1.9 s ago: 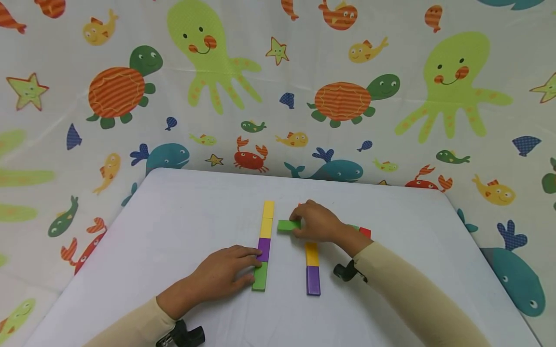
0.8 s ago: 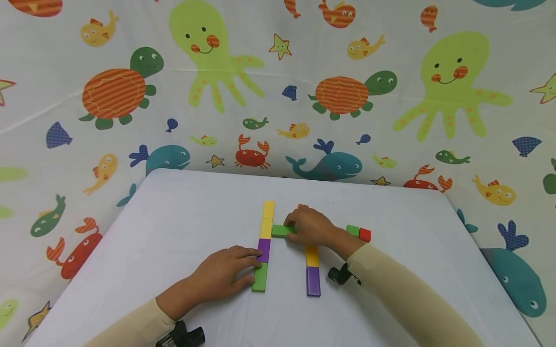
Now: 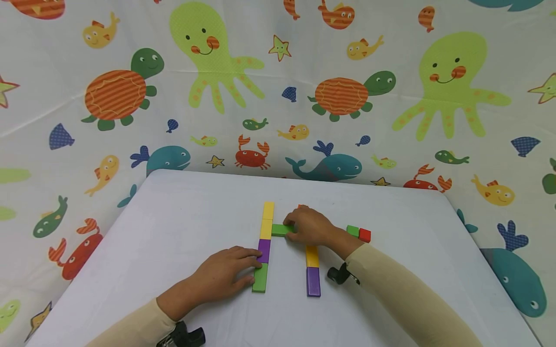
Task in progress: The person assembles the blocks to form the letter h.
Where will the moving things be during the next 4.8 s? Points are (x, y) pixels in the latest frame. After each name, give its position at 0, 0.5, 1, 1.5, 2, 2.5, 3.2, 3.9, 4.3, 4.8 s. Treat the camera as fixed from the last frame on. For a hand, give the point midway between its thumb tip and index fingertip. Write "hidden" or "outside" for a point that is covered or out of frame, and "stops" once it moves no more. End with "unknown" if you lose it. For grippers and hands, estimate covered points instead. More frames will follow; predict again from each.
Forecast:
right hand: (280, 232) (291, 226) (311, 222) (328, 226) (339, 229) (347, 233) (338, 228) (311, 216) (304, 213) (300, 213)

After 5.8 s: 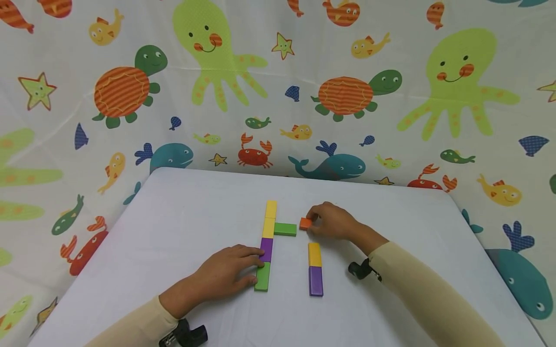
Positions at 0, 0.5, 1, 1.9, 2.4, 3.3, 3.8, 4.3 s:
small green block: (355, 230) (355, 230) (355, 230) (355, 230) (355, 229) (337, 228) (323, 227) (316, 227)
right hand: (303, 227) (299, 230) (304, 226) (337, 229) (349, 232) (333, 230) (319, 229) (311, 230)

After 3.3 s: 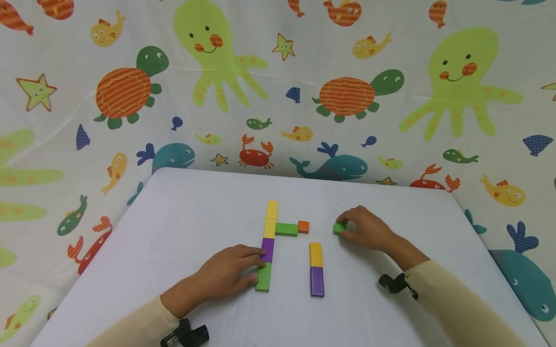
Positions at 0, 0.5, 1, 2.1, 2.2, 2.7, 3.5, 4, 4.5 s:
small green block: (339, 228) (325, 228) (317, 228) stops
right hand: (335, 230) (320, 229) (312, 230) (309, 231) (309, 231) (316, 229) (352, 232) (364, 234) (367, 237)

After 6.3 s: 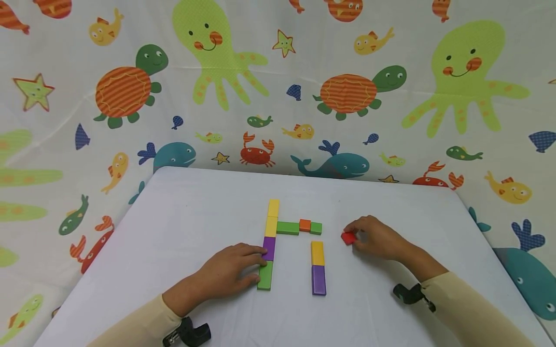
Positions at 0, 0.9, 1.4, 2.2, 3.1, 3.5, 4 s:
small red block: (348, 237) (346, 237) (334, 234) (320, 235) (317, 239) stops
right hand: (345, 240) (345, 241) (332, 238) (317, 240) (317, 245) (318, 246) (318, 256)

